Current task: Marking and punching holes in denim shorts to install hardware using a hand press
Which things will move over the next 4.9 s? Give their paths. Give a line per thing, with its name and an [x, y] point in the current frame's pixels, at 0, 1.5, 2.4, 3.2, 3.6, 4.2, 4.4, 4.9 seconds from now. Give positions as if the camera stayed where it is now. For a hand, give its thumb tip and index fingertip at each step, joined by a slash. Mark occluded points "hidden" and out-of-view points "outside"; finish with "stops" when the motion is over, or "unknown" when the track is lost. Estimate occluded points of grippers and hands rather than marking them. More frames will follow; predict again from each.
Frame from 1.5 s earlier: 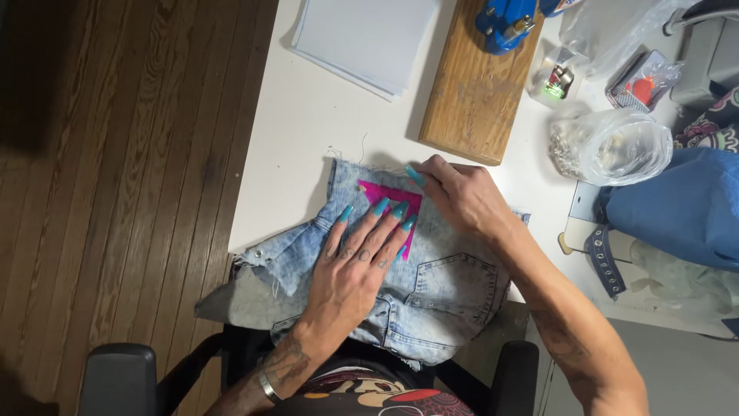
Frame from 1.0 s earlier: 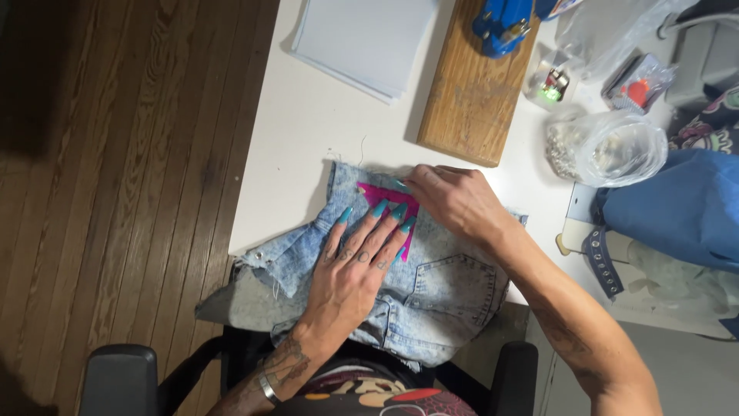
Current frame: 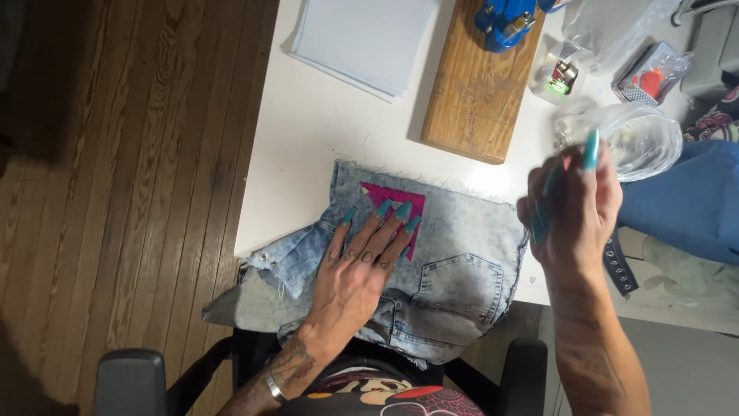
pink triangular set square: [403, 206] [399, 203] [397, 204] [395, 205] [392, 207] [383, 203] [384, 203] [368, 195]
red tailor's chalk: hidden hidden hidden hidden hidden [441, 201] [449, 198] [466, 189]
left hand: [374, 259]/[405, 230] [393, 251]/[407, 224] [374, 258]/[404, 230] [375, 261]/[403, 231] [387, 255]/[405, 229] [371, 251]/[386, 224] [374, 248]/[392, 223] [360, 244]/[373, 217]
right hand: [584, 154]/[569, 173] [399, 182]/[404, 180] [390, 179]/[392, 173] [393, 175]/[394, 174] [394, 176]/[400, 172] [452, 196]/[442, 211] [462, 192]/[448, 208] [480, 181]/[466, 198]

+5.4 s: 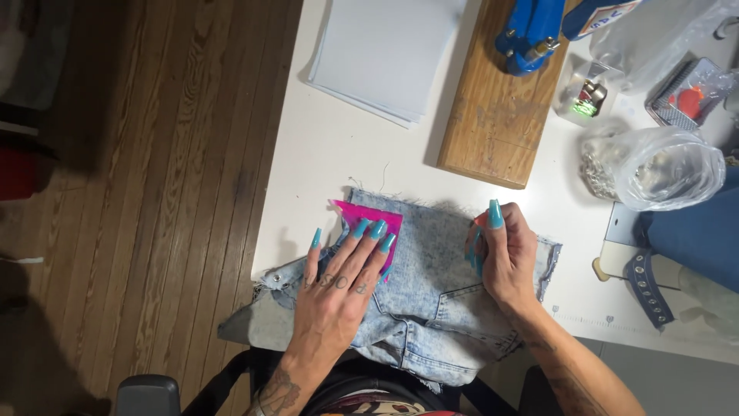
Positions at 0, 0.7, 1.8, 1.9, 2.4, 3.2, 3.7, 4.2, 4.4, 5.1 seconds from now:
pink triangular set square: [379, 225] [379, 224] [381, 225] [380, 225] [378, 230] [372, 235] [369, 233] [363, 237] stops
red tailor's chalk: [480, 220] [478, 218] [478, 220] [477, 219] [473, 216] [440, 191] hidden hidden hidden hidden
left hand: [372, 273]/[384, 245] [372, 273]/[384, 244] [366, 271]/[383, 248] [370, 269]/[383, 248] [368, 280]/[380, 252] [368, 278]/[379, 255] [367, 279]/[377, 256] [365, 279]/[373, 258] stops
right hand: [496, 214]/[483, 232] [493, 212]/[479, 227] [494, 213]/[481, 230] [494, 212]/[479, 229] [485, 209]/[475, 224] [454, 187]/[438, 200] [390, 210]/[392, 212] [372, 219]/[382, 216] [375, 213]/[384, 214] [388, 207]/[391, 202]

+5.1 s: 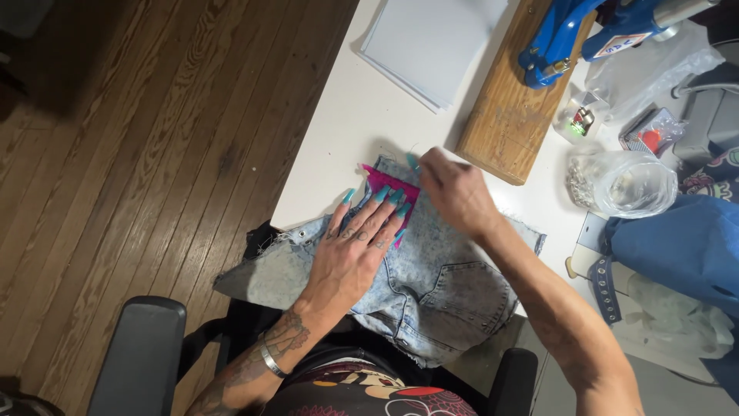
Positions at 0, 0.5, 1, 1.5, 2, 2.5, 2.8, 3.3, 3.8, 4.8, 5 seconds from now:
pink triangular set square: [396, 194] [395, 193] [395, 194] [388, 194] [388, 193] [389, 194] [391, 192] [386, 192] [390, 194] [431, 205] [432, 212]
left hand: [387, 235]/[400, 215] [389, 235]/[400, 216] [389, 235]/[401, 216] [386, 234]/[398, 214] [384, 234]/[397, 214] [386, 238]/[399, 215] [387, 236]/[398, 218] [386, 236]/[397, 217] [384, 238]/[397, 218] [418, 232]/[436, 202] [425, 221]/[427, 174]
right hand: [418, 175]/[420, 172] [408, 176]/[414, 177] [402, 170]/[407, 172] [389, 177]/[394, 175] [388, 177]/[393, 173] [394, 175]/[400, 174] [404, 164]/[416, 164] [384, 168]/[387, 165] [394, 166]/[397, 165] [570, 243]/[578, 252] [563, 205]/[569, 204]

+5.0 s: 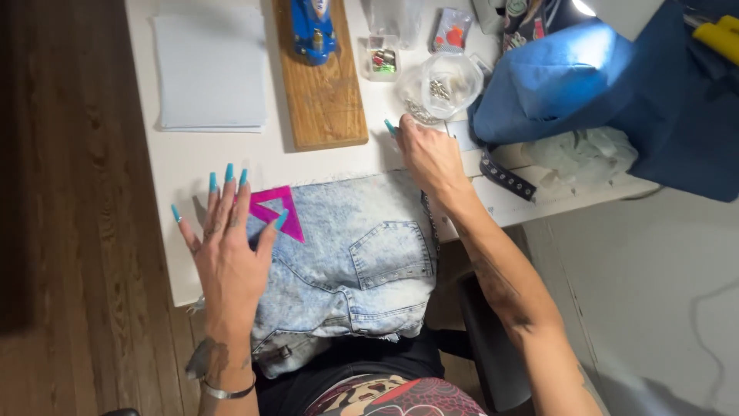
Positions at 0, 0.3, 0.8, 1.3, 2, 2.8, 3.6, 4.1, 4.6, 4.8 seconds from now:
pink triangular set square: [277, 208] [277, 208] [284, 213] [326, 252] [505, 209] [498, 214] stops
blue hand press on wooden base: [316, 55] [316, 55] [316, 55] [316, 55] [316, 55] [309, 46] [323, 107] stops
yellow-handled rotary punch pliers: [714, 37] [714, 37] [714, 37] hidden hidden hidden hidden hidden hidden [703, 153]
left hand: [276, 221]/[246, 185] [289, 233]/[254, 194] [267, 216]/[222, 176] [297, 252]/[258, 212] [318, 209]/[317, 194] [273, 252]/[264, 225] [302, 259]/[281, 214] unknown
right hand: [401, 133]/[408, 128] [390, 110]/[397, 107] [327, 213]/[333, 187] [350, 257]/[346, 240] [522, 200]/[552, 191] [298, 34]/[329, 52] [586, 214]/[611, 205] unknown

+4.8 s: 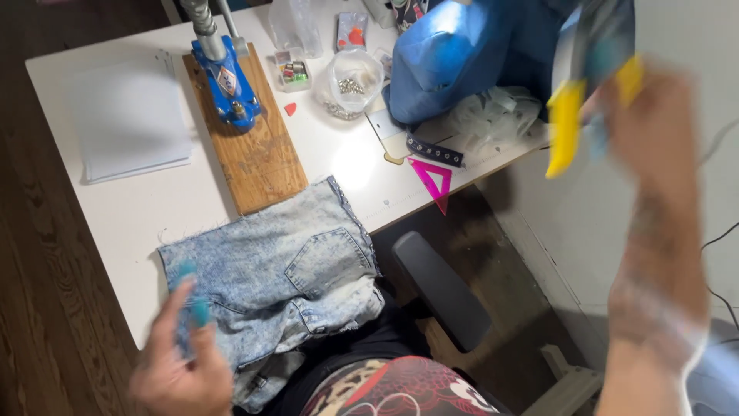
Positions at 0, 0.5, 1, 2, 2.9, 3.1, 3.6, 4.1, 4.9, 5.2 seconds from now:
light-wash denim shorts: [275, 283] [275, 283] [275, 283] [225, 288] [250, 275] [255, 277] [237, 275] [234, 275] [241, 272] [240, 275]
yellow-handled rotary punch pliers: [583, 81] [357, 277] [379, 269] [366, 170] [379, 169] [380, 162] [362, 154] [339, 163] stops
left hand: [207, 308]/[186, 278] [328, 261]/[353, 249] [346, 211]/[390, 226] [297, 215]/[266, 190] [229, 222]/[230, 230] [255, 230]/[238, 217] [303, 204]/[293, 188] [286, 203]/[297, 184] [288, 186]/[292, 185] [289, 187]/[293, 186]
right hand: [611, 75]/[597, 106] [396, 300]/[387, 287] [404, 332]/[359, 331] [393, 156]/[372, 138] [400, 147]/[393, 139] [408, 149]/[390, 130] [390, 125]/[365, 115] [382, 144]/[336, 124] [371, 143]/[346, 127] [365, 143]/[346, 128]

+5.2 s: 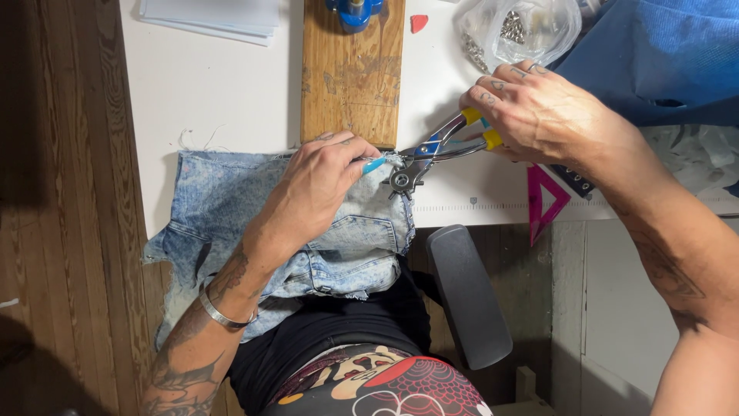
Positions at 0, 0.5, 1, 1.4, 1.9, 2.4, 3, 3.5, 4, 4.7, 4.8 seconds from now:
light-wash denim shorts: [275, 231] [283, 236] [275, 241] [274, 241] [275, 241] [275, 240] [274, 244] [272, 245] stops
yellow-handled rotary punch pliers: [441, 143] [445, 147] [436, 144] [430, 147] [431, 148] [431, 146] [435, 149] [425, 147] [420, 143] [416, 149] [416, 148]
left hand: [374, 161]/[378, 159] [365, 167]/[371, 161] [342, 174]/[351, 170] [343, 172]/[351, 169] [344, 171]/[352, 170] [344, 172]/[352, 170] [343, 173]/[352, 175] [334, 181]/[342, 169] [333, 184]/[341, 173] stops
right hand: [487, 130]/[476, 101] [477, 126]/[474, 105] [487, 108]/[469, 102] [463, 122]/[458, 105] [452, 130]/[464, 108] [453, 134]/[464, 106] [469, 117]/[470, 108] [463, 113]/[456, 108] [456, 111]/[438, 100] stops

